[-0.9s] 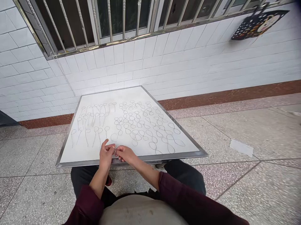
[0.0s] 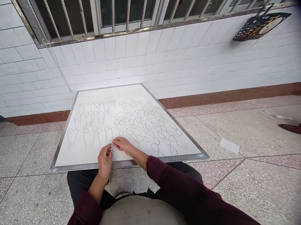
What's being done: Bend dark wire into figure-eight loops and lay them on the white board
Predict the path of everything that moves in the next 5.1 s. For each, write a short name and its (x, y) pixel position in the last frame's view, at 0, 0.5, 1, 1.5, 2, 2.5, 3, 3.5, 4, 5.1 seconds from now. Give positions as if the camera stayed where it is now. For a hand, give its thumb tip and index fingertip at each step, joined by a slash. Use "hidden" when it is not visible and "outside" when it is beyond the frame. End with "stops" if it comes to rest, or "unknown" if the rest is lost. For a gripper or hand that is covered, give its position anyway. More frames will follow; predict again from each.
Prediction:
dark looped wire: (112, 145) (114, 141) (113, 137) (113, 136) (111, 134) stops
dark looped wire: hidden hidden hidden hidden (119, 130) (119, 130) (122, 132) (121, 148) (131, 157) (141, 164)
left hand: (112, 151)/(111, 144) (114, 151)/(116, 146) (112, 152)/(113, 146) (112, 152)/(115, 148) (112, 152)/(115, 148) (114, 153)/(118, 148) (114, 154)/(116, 149) (121, 153)/(115, 144) (130, 167)/(123, 154) (142, 174)/(137, 162)
right hand: (112, 142)/(114, 143) (114, 142)/(115, 142) (114, 142)/(115, 142) (114, 141)/(114, 141) (113, 138)/(114, 140) (122, 139)/(120, 139) (124, 139)/(123, 141) (128, 162)/(121, 162) (133, 166)/(133, 162) (143, 170)/(140, 168)

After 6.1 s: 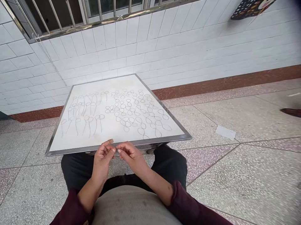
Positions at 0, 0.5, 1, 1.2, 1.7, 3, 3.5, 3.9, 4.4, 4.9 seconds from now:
dark looped wire: (115, 149) (115, 150) (115, 151) (115, 150) (112, 151) (113, 150) (112, 155) (115, 150) (116, 153) (118, 148)
left hand: (115, 147)/(113, 140) (114, 147)/(111, 139) (116, 148)/(113, 140) (115, 147)/(112, 140) (112, 146)/(109, 140) (110, 146)/(110, 141) (108, 149)/(109, 143) (115, 146)/(113, 138) (118, 149)/(118, 143) (117, 145)/(111, 132)
right hand: (119, 151)/(117, 149) (117, 150)/(116, 151) (116, 151)/(118, 154) (117, 149)/(118, 153) (117, 147)/(115, 151) (120, 150)/(119, 154) (129, 157)/(128, 160) (118, 151)/(118, 153) (123, 154)/(121, 159) (123, 151)/(121, 154)

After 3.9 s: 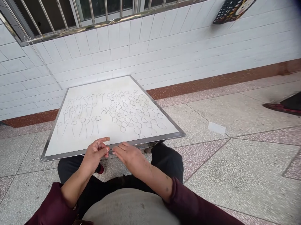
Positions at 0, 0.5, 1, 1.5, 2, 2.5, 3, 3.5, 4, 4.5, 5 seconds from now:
dark looped wire: (111, 151) (113, 154) (115, 149) (113, 147) (115, 151) (115, 159) (114, 162) (115, 162) stops
left hand: (111, 146)/(110, 139) (114, 150)/(115, 144) (113, 146)/(107, 133) (111, 144)/(108, 137) (115, 147)/(110, 136) (119, 151)/(114, 139) (119, 156)/(115, 142) (121, 157)/(117, 143) (122, 157)/(117, 143) (123, 159)/(118, 143) (122, 159)/(117, 143)
right hand: (114, 152)/(115, 154) (120, 154)/(118, 159) (119, 151)/(118, 155) (117, 149)/(116, 152) (116, 147)/(115, 146) (117, 150)/(118, 150) (120, 154)/(118, 152) (121, 151)/(115, 150) (122, 150)/(116, 149) (123, 151)/(118, 153) (121, 149)/(119, 152)

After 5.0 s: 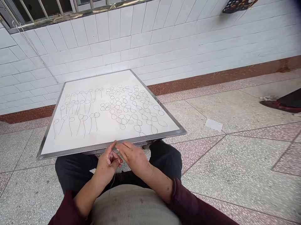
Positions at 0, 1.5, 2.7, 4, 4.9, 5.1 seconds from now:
dark looped wire: (116, 162) (115, 166) (116, 159) (102, 147) (104, 126) (104, 124)
left hand: (122, 159)/(117, 141) (122, 158)/(115, 143) (121, 157)/(113, 141) (96, 138)/(93, 132) (99, 142)/(99, 138) (99, 143)/(99, 138)
right hand: (121, 148)/(118, 151) (115, 152)/(114, 157) (116, 143)/(116, 147) (106, 158)/(106, 159) (104, 133)/(107, 132) (103, 130)/(106, 130)

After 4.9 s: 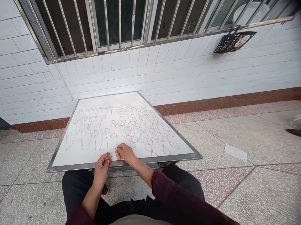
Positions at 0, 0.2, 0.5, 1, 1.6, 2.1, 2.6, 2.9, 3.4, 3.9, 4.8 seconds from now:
dark looped wire: (116, 142) (115, 139) (115, 137) (116, 136) (114, 136) stops
dark looped wire: hidden hidden hidden hidden hidden hidden (123, 130) (123, 130) (124, 130) (127, 138) (125, 158)
left hand: (111, 159)/(110, 154) (111, 159)/(110, 154) (110, 159)/(110, 155) (110, 158)/(111, 155) (110, 159)/(110, 155) (111, 159)/(111, 155) (111, 163)/(111, 159) (112, 167)/(114, 164) (112, 168)/(112, 163) (122, 146)/(117, 139) (121, 157)/(116, 148)
right hand: (115, 149)/(117, 149) (114, 146)/(116, 146) (114, 145)/(116, 143) (118, 143)/(119, 143) (115, 142)/(117, 142) (114, 144)/(114, 143) (121, 147)/(119, 148) (128, 137)/(125, 137) (126, 136)/(124, 134) (132, 136)/(132, 137) (126, 161)/(125, 159)

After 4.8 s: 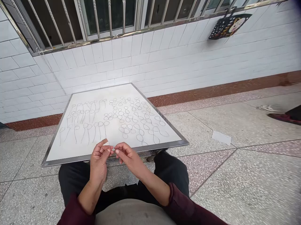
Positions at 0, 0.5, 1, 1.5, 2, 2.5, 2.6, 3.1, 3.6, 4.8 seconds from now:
dark looped wire: (113, 148) (116, 150) (114, 154) (117, 154) (117, 159) (115, 164) (114, 165) (108, 177) (108, 182) (108, 145)
left hand: (110, 147)/(106, 140) (113, 149)/(111, 141) (114, 150)/(110, 142) (115, 153)/(114, 143) (114, 154)/(112, 142) (115, 160)/(116, 148) (115, 162)/(115, 149) (113, 173)/(117, 158) (114, 173)/(117, 155) (98, 152)/(87, 139)
right hand: (115, 151)/(115, 149) (117, 148)/(116, 149) (112, 153)/(111, 157) (117, 147)/(116, 149) (121, 146)/(116, 147) (124, 153)/(118, 151) (124, 154)/(118, 152) (129, 161)/(123, 164) (120, 164)/(113, 170) (123, 154)/(119, 152)

